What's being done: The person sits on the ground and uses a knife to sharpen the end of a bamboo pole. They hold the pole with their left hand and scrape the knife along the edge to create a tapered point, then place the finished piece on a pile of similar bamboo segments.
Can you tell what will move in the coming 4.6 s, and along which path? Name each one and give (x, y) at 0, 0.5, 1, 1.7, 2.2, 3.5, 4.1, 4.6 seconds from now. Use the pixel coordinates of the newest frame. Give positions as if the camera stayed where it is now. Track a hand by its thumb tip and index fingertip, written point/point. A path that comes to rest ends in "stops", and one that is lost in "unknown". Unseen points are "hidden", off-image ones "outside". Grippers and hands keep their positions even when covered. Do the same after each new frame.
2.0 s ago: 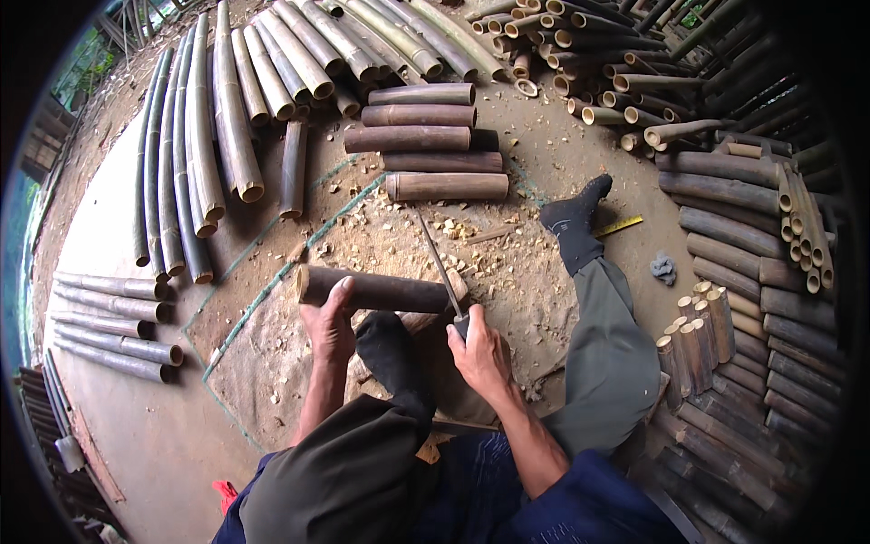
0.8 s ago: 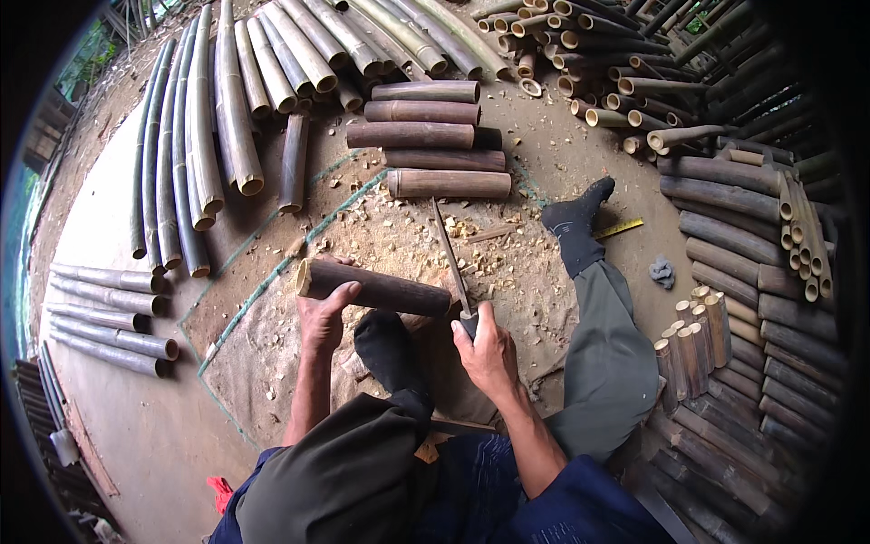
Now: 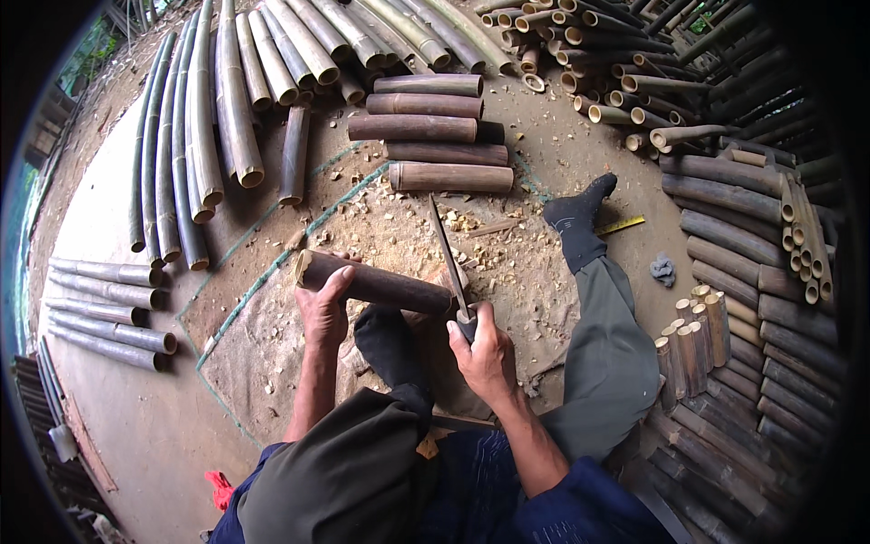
long knife with black handle: (454, 272) (453, 292) (452, 279) (459, 288) (450, 276) (469, 281) (461, 295) (463, 295)
dark gray-brown bamboo tube: (374, 284) (384, 287) (380, 279) (380, 284) (383, 287) (388, 303) (329, 189) (336, 127)
left hand: (350, 269)/(335, 254) (359, 282)/(343, 258) (358, 278)/(336, 256) (356, 293)/(336, 258) (363, 288)/(336, 261) (360, 339)/(348, 287) (354, 197)/(329, 189) (358, 284)/(346, 271)

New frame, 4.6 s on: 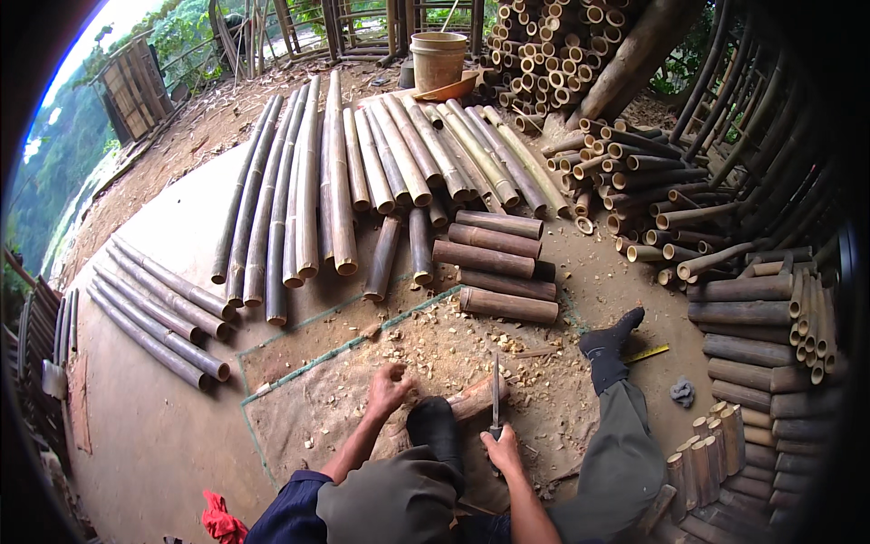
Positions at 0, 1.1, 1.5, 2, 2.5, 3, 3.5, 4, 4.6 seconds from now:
long knife with black handle: (496, 404) (495, 410) (489, 407) (505, 395) (500, 382) (501, 388) (495, 387) (489, 376) (492, 390)
reddish-brown bamboo tube: (484, 258) (484, 258) (468, 258) (433, 332) (433, 377) stops
left hand: (409, 377)/(400, 365) (400, 296)/(381, 280) (458, 265)/(464, 248) (421, 301)/(413, 297) (413, 350)/(404, 348) (413, 354)/(405, 343) (428, 359)/(414, 347) (425, 365)/(410, 349) (426, 366)/(414, 348)
right hand: (481, 433)/(495, 430) (485, 439)/(501, 435) (482, 437)/(498, 431) (481, 433)/(496, 425) (494, 425)/(507, 418) stops

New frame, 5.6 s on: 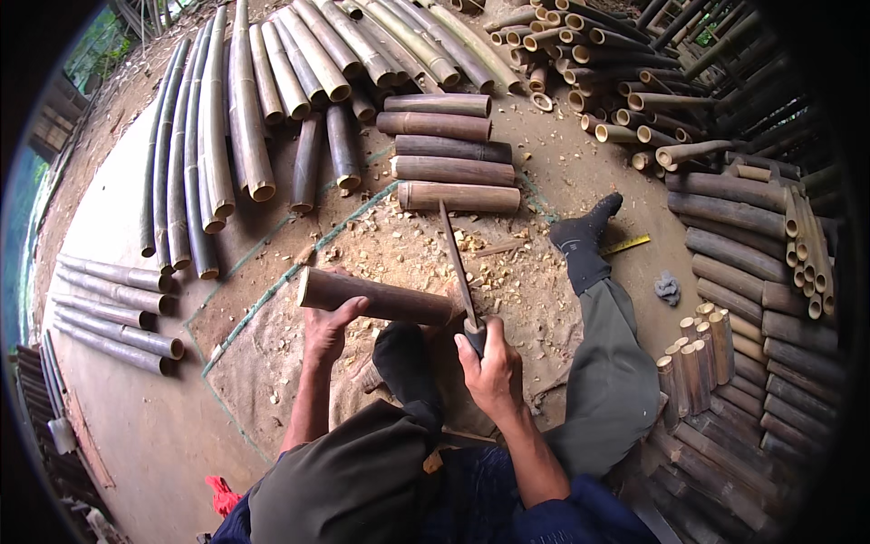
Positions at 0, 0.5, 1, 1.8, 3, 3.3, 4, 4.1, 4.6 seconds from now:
long knife with black handle: (462, 280) (468, 281) (455, 287) (460, 300) (461, 309) (462, 299) (449, 288) (451, 288) (468, 301)
left hand: (366, 300)/(345, 275) (364, 282)/(348, 278) (369, 283)/(351, 274) (366, 297)/(347, 277) (361, 296)/(339, 281) (358, 312)/(333, 285) (362, 313)/(337, 285) (363, 320)/(338, 288) (362, 312)/(338, 286)

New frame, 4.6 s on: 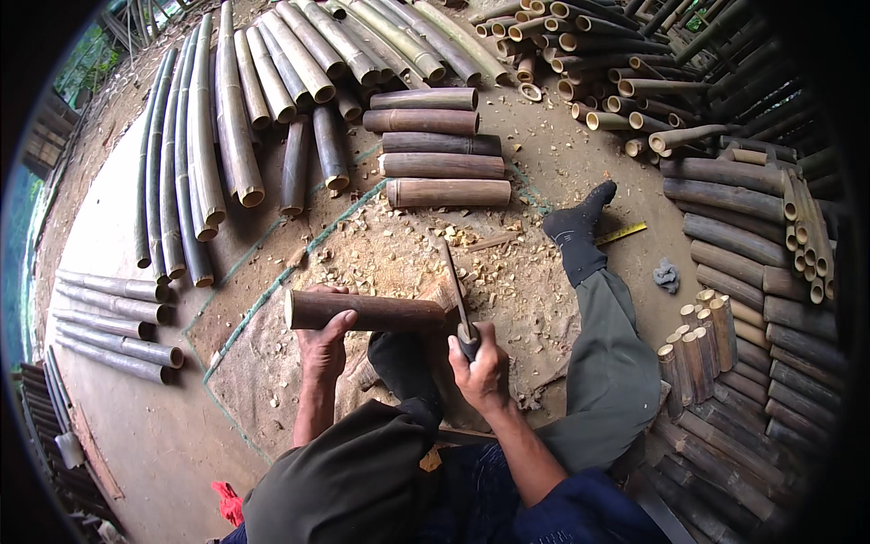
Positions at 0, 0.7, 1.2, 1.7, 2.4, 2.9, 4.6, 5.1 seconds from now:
long knife with black handle: (458, 298) (470, 289) (462, 299) (492, 294) (435, 295) (429, 278) (459, 302) (454, 306)
reddish-brown bamboo tube: (366, 313) (362, 246) (362, 246) (365, 214) (361, 307) (359, 310) (366, 318) (370, 320)
left hand: (352, 316)/(327, 291) (349, 390)/(347, 370) (355, 327)/(352, 288) (376, 237)/(367, 204) (326, 289)/(319, 284) (339, 294)/(324, 286) (352, 316)/(326, 298) (356, 307)/(334, 299)
right hand: (449, 342)/(466, 335) (465, 328)/(477, 321) (458, 344)/(470, 341) (471, 334)/(479, 331) (446, 351)/(463, 334) (439, 348)/(458, 336) (445, 350)/(464, 341) (451, 354)/(466, 348)

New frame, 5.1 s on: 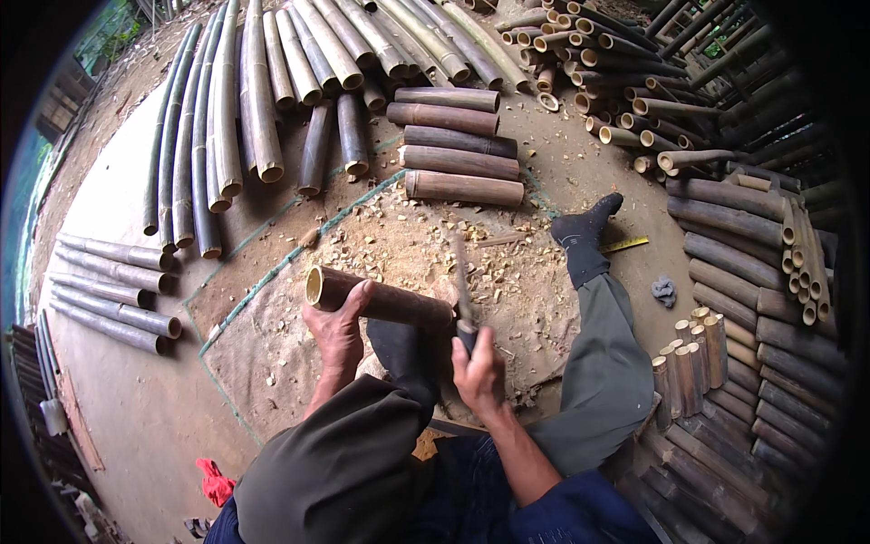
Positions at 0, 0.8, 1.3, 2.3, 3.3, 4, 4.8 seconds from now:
long knife with black handle: (462, 295) (464, 259) (483, 281) (447, 295) (448, 288) (449, 275) (453, 293)
left hand: (369, 285)/(346, 276) (361, 314)/(339, 272) (362, 290)/(338, 275) (367, 320)/(347, 276) (378, 326)/(355, 282) (350, 299)/(329, 277) (379, 320)/(353, 280)
right hand: (455, 342)/(470, 337) (457, 329)/(472, 317) (456, 336)/(470, 327) (452, 328)/(469, 325) (457, 336)/(472, 333) stops

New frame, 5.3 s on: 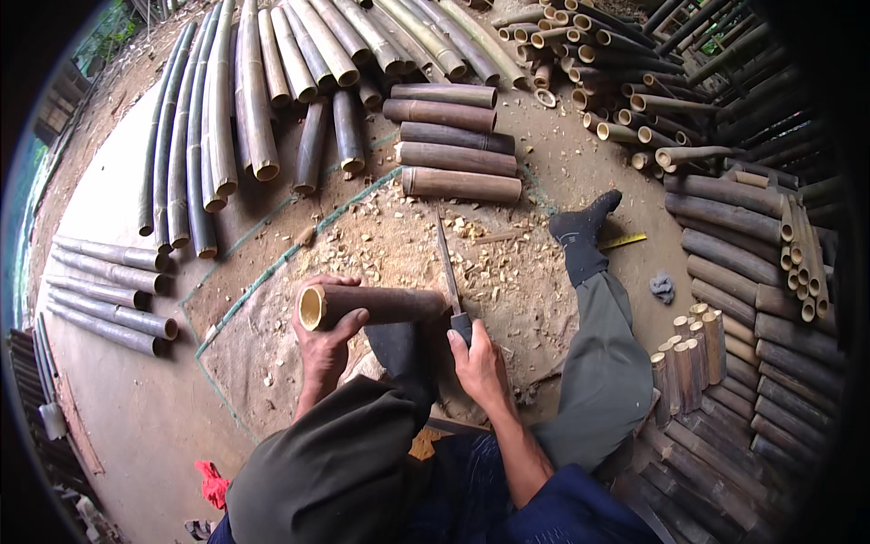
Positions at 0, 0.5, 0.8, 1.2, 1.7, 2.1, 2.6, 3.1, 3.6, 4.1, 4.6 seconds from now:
long knife with black handle: (450, 279) (456, 267) (448, 284) (452, 286) (452, 282) (457, 282) (465, 280) (447, 289) (450, 288) (478, 283) (490, 273)
reddish-brown bamboo tube: (374, 306) (373, 298) (383, 304) (384, 301) (382, 300) (383, 296) (382, 299) (376, 303) (381, 304) (380, 302) (356, 264)
left hand: (368, 313)/(336, 280) (353, 301)/(323, 279) (376, 324)/(349, 282) (378, 325)/(352, 281) (374, 310)/(341, 278) (368, 305)/(333, 274) (361, 304)/(327, 279) (358, 330)/(328, 289) (346, 321)/(318, 279) (362, 325)/(327, 285) (295, 288)/(296, 276)
right hand: (456, 331)/(469, 330) (457, 330)/(474, 330) (459, 332)/(474, 327) (459, 337)/(473, 335) (454, 329)/(470, 330) (453, 330)/(469, 328) (454, 333)/(470, 328) (454, 333)/(469, 330) (458, 334)/(474, 332) (459, 334)/(475, 325) (483, 326)/(487, 334)

